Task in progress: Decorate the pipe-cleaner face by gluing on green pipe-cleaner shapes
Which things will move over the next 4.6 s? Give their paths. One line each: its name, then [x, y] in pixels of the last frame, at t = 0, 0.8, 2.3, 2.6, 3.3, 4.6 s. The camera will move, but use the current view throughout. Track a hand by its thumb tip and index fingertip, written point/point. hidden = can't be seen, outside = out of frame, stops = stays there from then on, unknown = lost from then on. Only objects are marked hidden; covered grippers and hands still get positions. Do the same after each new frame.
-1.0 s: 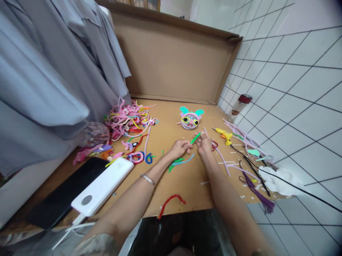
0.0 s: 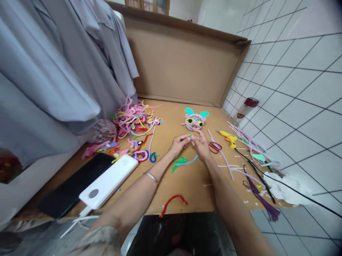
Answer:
green pipe-cleaner piece: [192, 137] [191, 136] [177, 136] [178, 136] [180, 136] [184, 135]
green pipe-cleaner piece: [192, 137] [191, 136] [176, 137] [177, 137] [180, 137] [185, 138]
left hand: [192, 138]/[193, 136] [192, 138]/[191, 138] [172, 127]/[173, 132] [173, 127]/[173, 131] [173, 127]/[172, 131] [176, 127]/[175, 132]
right hand: [190, 136]/[191, 130] [190, 137]/[191, 133] [179, 143]/[178, 147] [181, 142]/[180, 148] unknown

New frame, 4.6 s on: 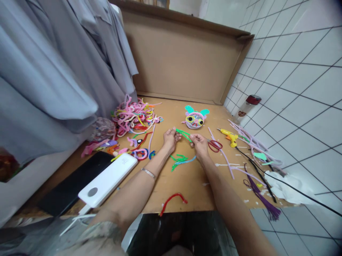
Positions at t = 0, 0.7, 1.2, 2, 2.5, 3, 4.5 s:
green pipe-cleaner piece: [184, 133] [194, 129] [188, 130] [187, 133] [189, 132] [190, 132] [190, 137]
green pipe-cleaner piece: [185, 137] [177, 141] [163, 145] stops
left hand: [176, 125]/[175, 131] [175, 127]/[174, 129] [188, 131]/[187, 132] [182, 128]/[183, 131] [184, 130]/[182, 131] [184, 130]/[183, 129] [191, 133]/[188, 135]
right hand: [190, 134]/[192, 138] [200, 130]/[201, 136] [196, 131]/[197, 138] [188, 136]/[189, 133] [193, 134]/[194, 132] [195, 132]/[197, 137] [190, 136]/[190, 136]

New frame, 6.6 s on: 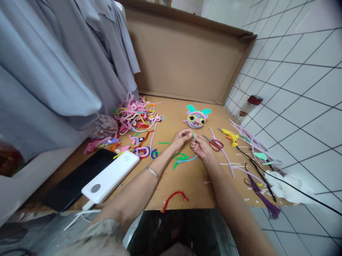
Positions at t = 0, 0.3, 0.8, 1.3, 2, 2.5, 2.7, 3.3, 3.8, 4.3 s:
left hand: [194, 134]/[192, 135] [193, 134]/[191, 137] [193, 133]/[190, 137] [187, 128]/[184, 132] [192, 132]/[188, 137] [188, 130]/[184, 135] [190, 131]/[187, 135] [190, 132]/[188, 137] [192, 135]/[190, 138] [191, 131]/[187, 137]

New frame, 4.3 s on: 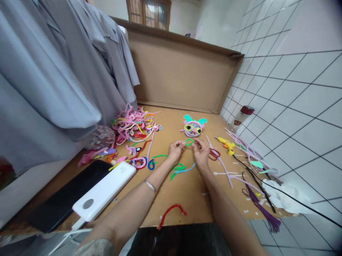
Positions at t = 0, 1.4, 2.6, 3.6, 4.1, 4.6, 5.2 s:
green pipe-cleaner piece: [189, 142] [189, 143] [189, 127] stops
left hand: [187, 141]/[184, 147] [187, 141]/[184, 146] [186, 126]/[183, 129] stops
right hand: [193, 144]/[193, 139] [192, 146]/[191, 143] [198, 128]/[198, 124] [193, 130]/[191, 127] stops

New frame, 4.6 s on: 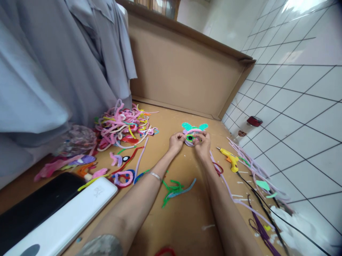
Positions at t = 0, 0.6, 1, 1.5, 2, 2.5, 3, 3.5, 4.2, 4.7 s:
green pipe-cleaner piece: [189, 138] [189, 137] [190, 137] [191, 136] [186, 154] [187, 162] [185, 162] [184, 165] [187, 164] [187, 163]
left hand: [186, 136]/[185, 139] [186, 136]/[185, 138] [187, 136]/[185, 138] [187, 133]/[186, 136] [189, 147]/[184, 152] [190, 160]/[187, 158] [188, 159]/[185, 161] [186, 160]/[184, 164] stops
right hand: [195, 139]/[192, 136] [195, 140]/[192, 136] [194, 140]/[193, 136] [198, 139]/[195, 133] [188, 153]/[185, 154] [189, 160]/[187, 163] [189, 160]/[185, 161] [189, 160]/[185, 161] [189, 161]/[187, 161] [189, 162]/[188, 168]

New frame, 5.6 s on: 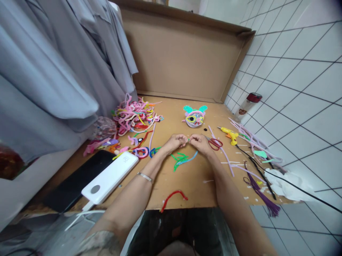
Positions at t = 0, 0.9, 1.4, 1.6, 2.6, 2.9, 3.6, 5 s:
green pipe-cleaner piece: [188, 140] [187, 142] [186, 140] [186, 141] [186, 142] [185, 140] [181, 137] [185, 136]
red-handled scissors: [213, 142] [213, 142] [213, 142] [213, 142] [213, 142] [210, 141] [196, 129] [202, 143]
left hand: [188, 142]/[186, 143] [191, 139]/[187, 141] [190, 137]/[187, 139] [191, 140]/[186, 140] [190, 139]/[187, 141] [187, 137]/[186, 139] [184, 133]/[184, 135] [187, 133]/[185, 134]
right hand: [190, 141]/[190, 144] [190, 140]/[190, 143] [189, 139]/[189, 140] [189, 139]/[190, 140] [190, 136]/[192, 140] [212, 141]/[212, 140] [195, 133]/[196, 125] unknown

